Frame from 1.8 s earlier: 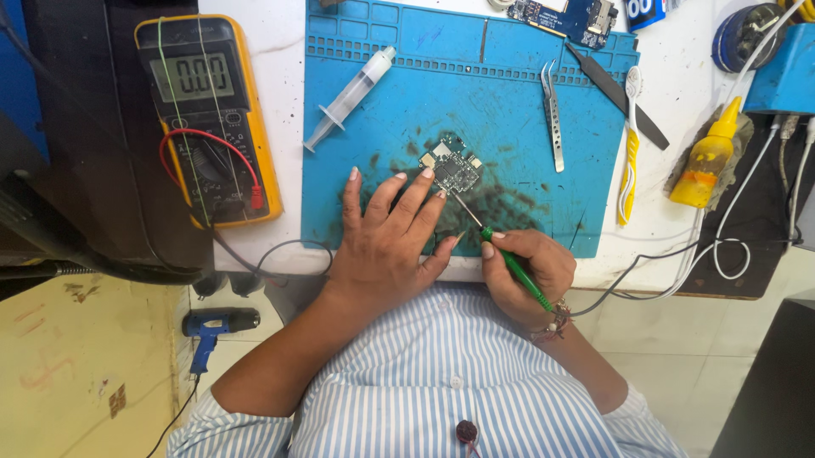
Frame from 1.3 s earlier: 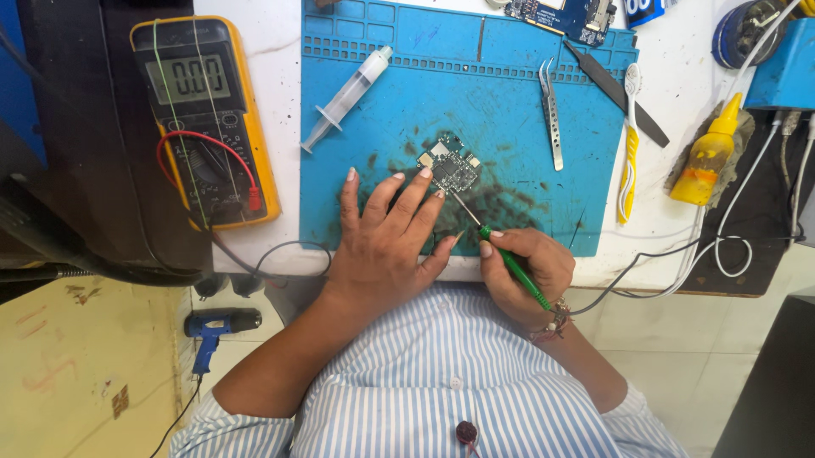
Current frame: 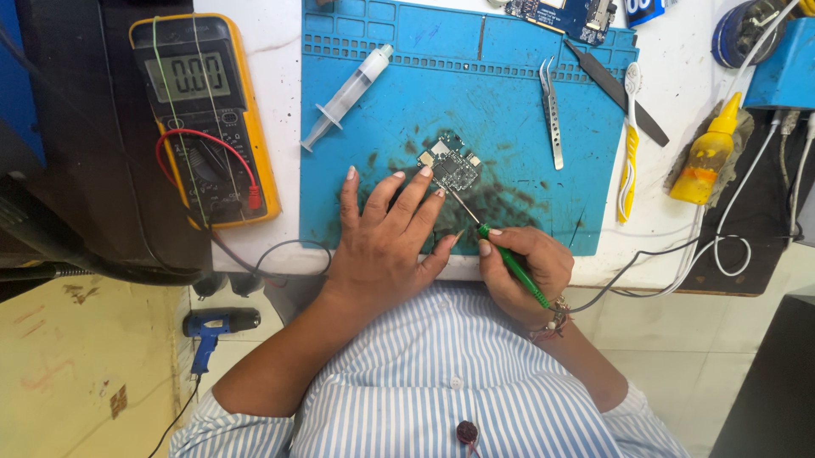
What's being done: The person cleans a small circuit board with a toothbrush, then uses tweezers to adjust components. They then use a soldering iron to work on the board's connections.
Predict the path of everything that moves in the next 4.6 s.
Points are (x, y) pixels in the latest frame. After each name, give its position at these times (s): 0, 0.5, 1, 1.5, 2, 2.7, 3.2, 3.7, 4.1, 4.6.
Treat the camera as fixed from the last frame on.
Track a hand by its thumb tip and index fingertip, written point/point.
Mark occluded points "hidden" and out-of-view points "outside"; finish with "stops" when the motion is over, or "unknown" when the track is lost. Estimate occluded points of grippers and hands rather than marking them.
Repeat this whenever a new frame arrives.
green-handled soldering iron: (506, 257) (504, 256) (514, 249) (514, 249) (515, 250) (514, 250) (514, 250) (515, 250) (515, 250) (523, 253)
right hand: (487, 241)/(494, 234) (487, 241)/(494, 235) (495, 235)/(499, 227) (495, 236)/(499, 226) (497, 236)/(499, 228) (495, 237)/(500, 230) (496, 236)/(499, 229) (497, 235)/(500, 230) (498, 236)/(500, 230) (510, 238)/(512, 229)

